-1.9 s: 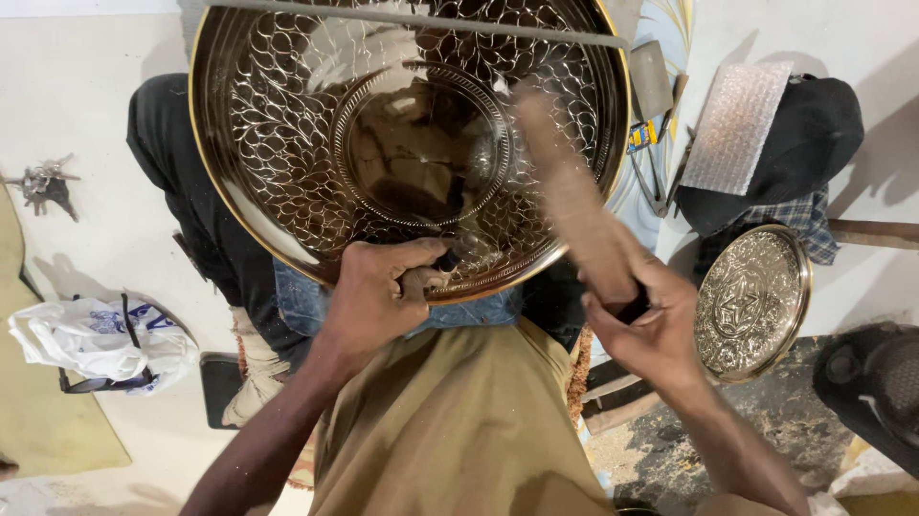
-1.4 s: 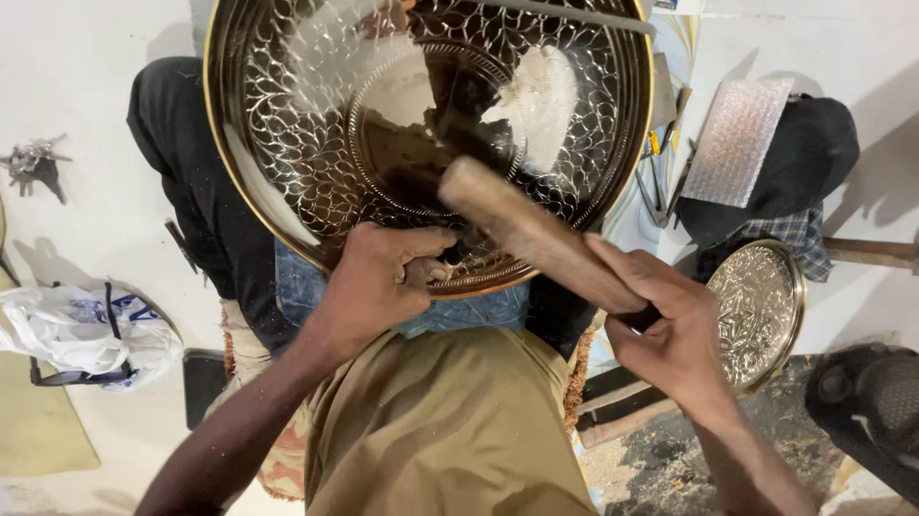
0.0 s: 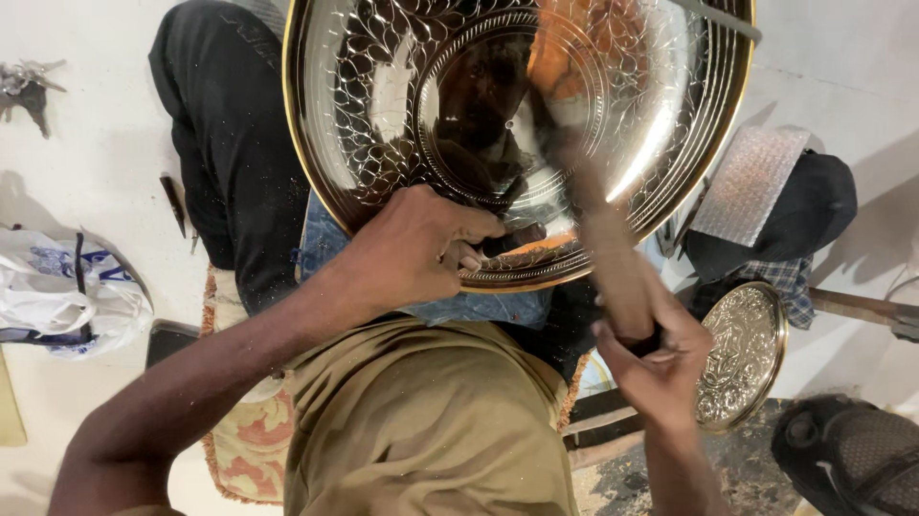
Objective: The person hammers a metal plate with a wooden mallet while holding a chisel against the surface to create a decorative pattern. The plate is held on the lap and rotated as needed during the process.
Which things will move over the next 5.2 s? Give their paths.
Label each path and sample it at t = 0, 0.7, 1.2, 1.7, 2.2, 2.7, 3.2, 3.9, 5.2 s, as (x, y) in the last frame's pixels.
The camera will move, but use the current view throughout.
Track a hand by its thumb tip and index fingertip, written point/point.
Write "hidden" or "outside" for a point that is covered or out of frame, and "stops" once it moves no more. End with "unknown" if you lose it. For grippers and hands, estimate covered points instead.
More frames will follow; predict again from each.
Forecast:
wooden mallet stick: (609, 247) (579, 241) (651, 218) (579, 238) (601, 254) (595, 248) (542, 258) (540, 274) (543, 300)
small dark metal chisel: (492, 245) (496, 245) (488, 241) (485, 241) (479, 244) (466, 247) (463, 244) (458, 244) (449, 240)
left hand: (448, 268)/(496, 227) (476, 262)/(498, 228) (478, 262)/(496, 220) (470, 257)/(494, 222) (433, 253)/(484, 220) (420, 253)/(471, 222) (413, 255)/(464, 221) (406, 249)/(460, 216) (415, 251)/(454, 217)
right hand: (604, 331)/(629, 263) (602, 321)/(634, 253) (595, 319)/(628, 254) (594, 322)/(620, 258) (573, 330)/(600, 266) (562, 328)/(598, 265) (563, 341)/(589, 272) (556, 353)/(580, 290) (556, 371)/(585, 314)

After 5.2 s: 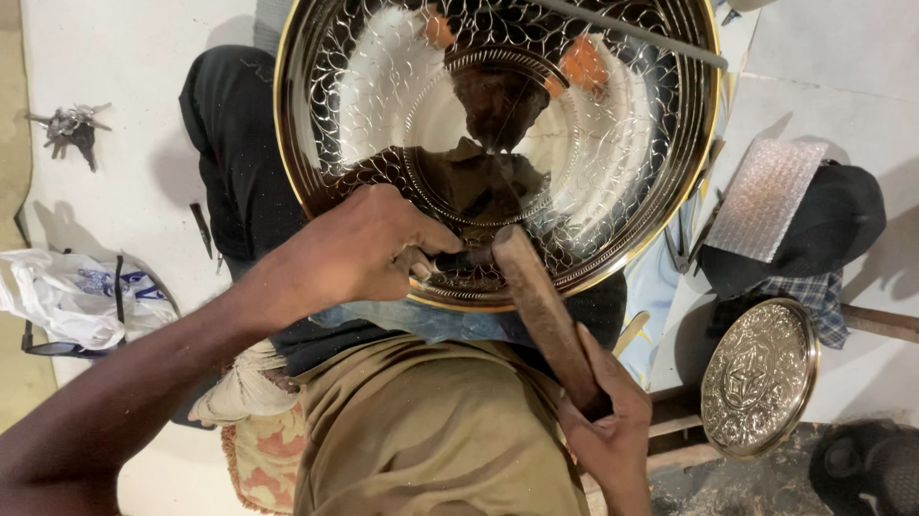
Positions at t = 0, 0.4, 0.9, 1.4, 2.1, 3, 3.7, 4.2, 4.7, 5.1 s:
large round engraved metal plate: (495, 126) (495, 126) (495, 126) (495, 126) (495, 126) (495, 126) (497, 114) (490, 135) (471, 128) (461, 119)
wooden mallet stick: (550, 318) (565, 318) (547, 325) (580, 321) (562, 323) (585, 326) (645, 289) (646, 222) (719, 28) (663, 236)
small dark metal chisel: (451, 261) (448, 260) (447, 257) (442, 258) (439, 256) (429, 249) (403, 196) (339, 195) (522, 198) (519, 238)
left hand: (417, 271)/(456, 238) (410, 268)/(450, 241) (405, 268)/(447, 233) (402, 260)/(446, 234) (401, 260)/(439, 233) (387, 256)/(432, 227) (392, 206)/(418, 176) (371, 239)/(359, 181) (518, 256)/(536, 211) (489, 256)/(530, 230)
right hand: (564, 390)/(592, 332) (566, 393)/(588, 336) (563, 399)/(579, 341) (563, 404)/(586, 341) (565, 405)/(584, 332) (558, 391)/(579, 339) (563, 345)/(575, 323) (577, 272)/(585, 275) (645, 155)/(672, 126) (620, 310)/(634, 277)

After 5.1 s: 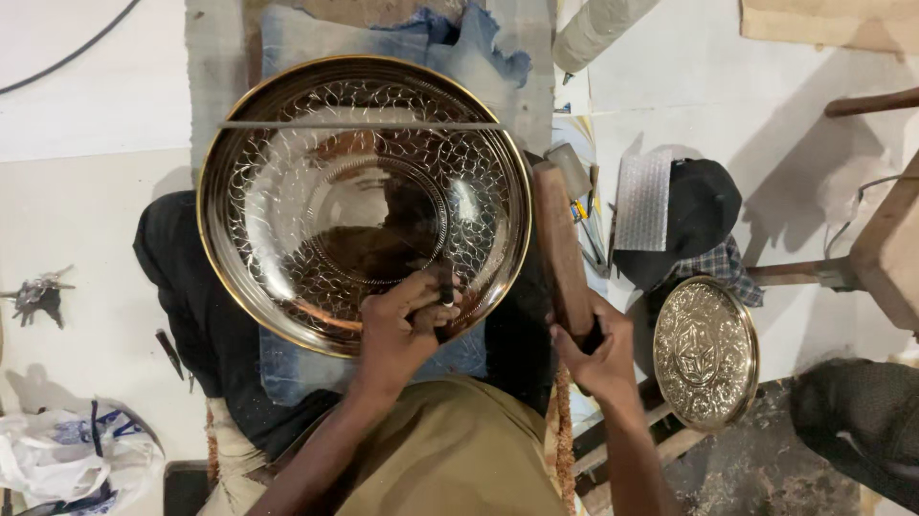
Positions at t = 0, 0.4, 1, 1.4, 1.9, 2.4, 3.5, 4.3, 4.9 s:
wooden mallet stick: (564, 252) (488, 264) (510, 245) (517, 265) (508, 253) (507, 268) (504, 256) (508, 263) (493, 284)
small dark metal chisel: (445, 285) (442, 293) (439, 297) (437, 296) (435, 297) (434, 299) (431, 300) (426, 304) (422, 309)
left hand: (425, 307)/(451, 276) (422, 311)/(451, 281) (418, 317)/(446, 285) (415, 318)/(436, 285) (417, 324)/(442, 285) (411, 324)/(437, 288) (410, 324)/(437, 293) (401, 328)/(426, 295) (395, 333)/(425, 304)
right hand: (551, 323)/(554, 292) (568, 315)/(530, 247) (612, 297)/(541, 225) (616, 303)/(543, 235) (607, 309)/(545, 242) (603, 308)/(546, 233) (599, 324)/(533, 246) (584, 326)/(528, 248) (573, 331)/(530, 256)

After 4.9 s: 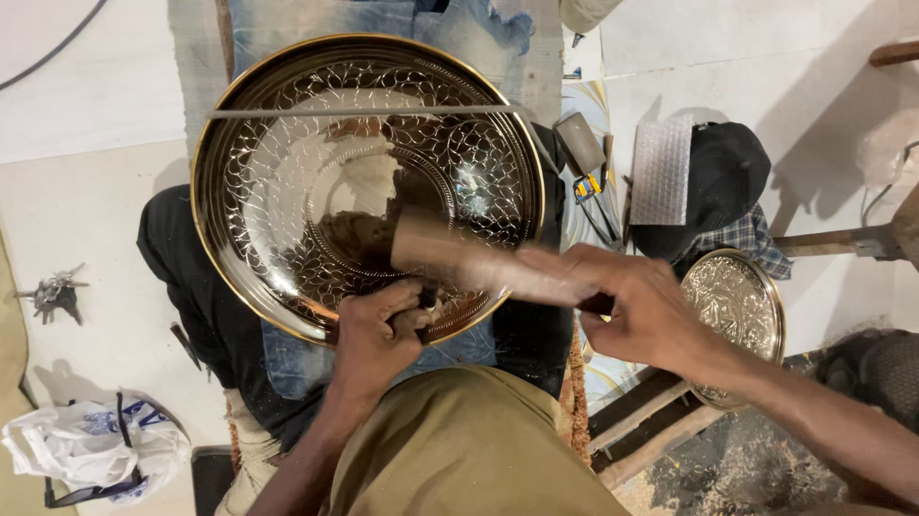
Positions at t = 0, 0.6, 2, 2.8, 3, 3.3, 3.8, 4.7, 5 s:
wooden mallet stick: (500, 269) (485, 269) (494, 268) (498, 257) (501, 253) (478, 286) (487, 279) (517, 279) (501, 295)
left hand: (402, 321)/(431, 291) (400, 315)/(425, 287) (379, 334)/(410, 322) (378, 323)/(407, 296) (381, 331)/(399, 295) (380, 330)/(404, 294) (386, 328)/(402, 292) (383, 333)/(417, 292) (381, 327)/(416, 296)
right hand: (584, 316)/(537, 239) (567, 319)/(510, 244) (571, 337)/(527, 266) (545, 336)/(507, 256) (561, 346)/(512, 273) (540, 343)/(507, 271) (541, 337)/(523, 263) (550, 347)/(533, 283) (553, 346)/(530, 280)

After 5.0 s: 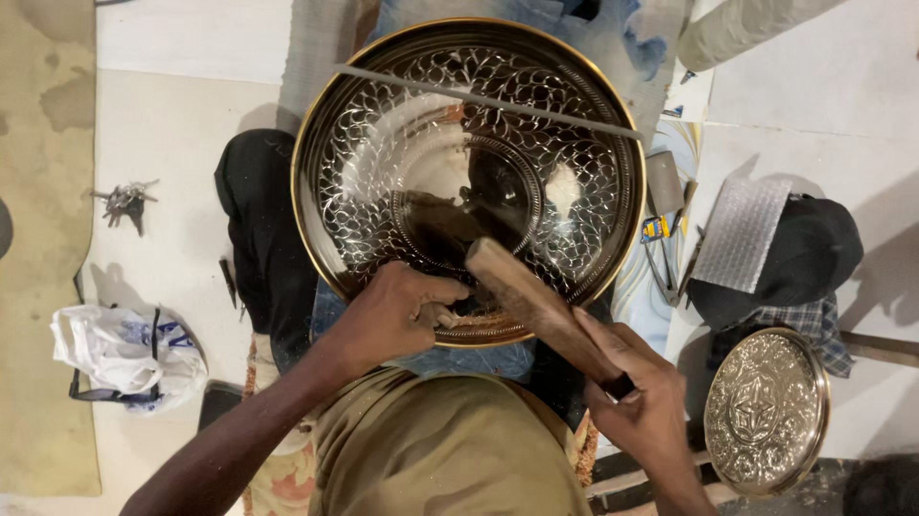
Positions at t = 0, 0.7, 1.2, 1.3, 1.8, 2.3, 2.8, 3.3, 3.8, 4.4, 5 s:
wooden mallet stick: (547, 315) (556, 315) (557, 315) (534, 318) (578, 321) (550, 332) (538, 344) (558, 350) (564, 345) (551, 354) (535, 345)
small dark metal chisel: (465, 302) (460, 302) (459, 302) (460, 302) (457, 303) (458, 304) (454, 305) (452, 304) (448, 304) (444, 301) (440, 299)
left hand: (421, 315)/(462, 293) (419, 310)/(457, 288) (417, 308)/(455, 286) (418, 308)/(458, 288) (415, 316)/(455, 286) (418, 317)/(455, 289) (403, 319)/(453, 291) (405, 299)/(453, 288) (405, 310)/(452, 287) (397, 316)/(441, 279) (392, 304)/(438, 276)
right hand: (587, 381)/(583, 308) (568, 382)/(587, 313) (576, 393)/(580, 327) (573, 387)/(591, 329) (566, 395)/(584, 332) (562, 405)/(576, 344) (564, 411)/(583, 351) (563, 414)/(584, 350) (566, 428)/(573, 356) (561, 417)/(581, 351) (557, 414)/(569, 347)

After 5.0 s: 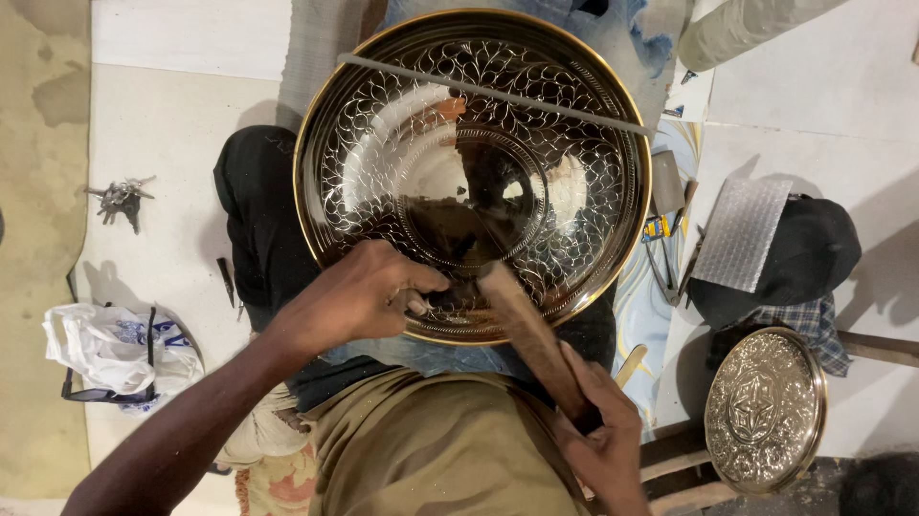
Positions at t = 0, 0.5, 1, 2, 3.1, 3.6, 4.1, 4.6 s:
large round engraved metal plate: (472, 176) (472, 176) (472, 176) (470, 180) (461, 172) (446, 163) stops
wooden mallet stick: (537, 344) (539, 350) (552, 350) (631, 301) (688, 230) (597, 316) (596, 288) (608, 306)
small dark metal chisel: (442, 298) (438, 295) (437, 294) (326, 246) (452, 261) (509, 292) (501, 292) (494, 299)
left hand: (394, 303)/(441, 275) (393, 305)/(443, 273) (395, 306)/(441, 272) (362, 277)/(359, 253) (458, 294)/(470, 255) (486, 305)/(518, 276) (479, 304)/(512, 279) (476, 309)/(503, 292)
right hand: (559, 414)/(572, 346) (555, 411)/(575, 344) (558, 421)/(567, 356) (557, 347)/(577, 333) (607, 281)/(621, 286) (610, 387)/(631, 315) (682, 366)/(636, 284) (697, 381)/(636, 282)

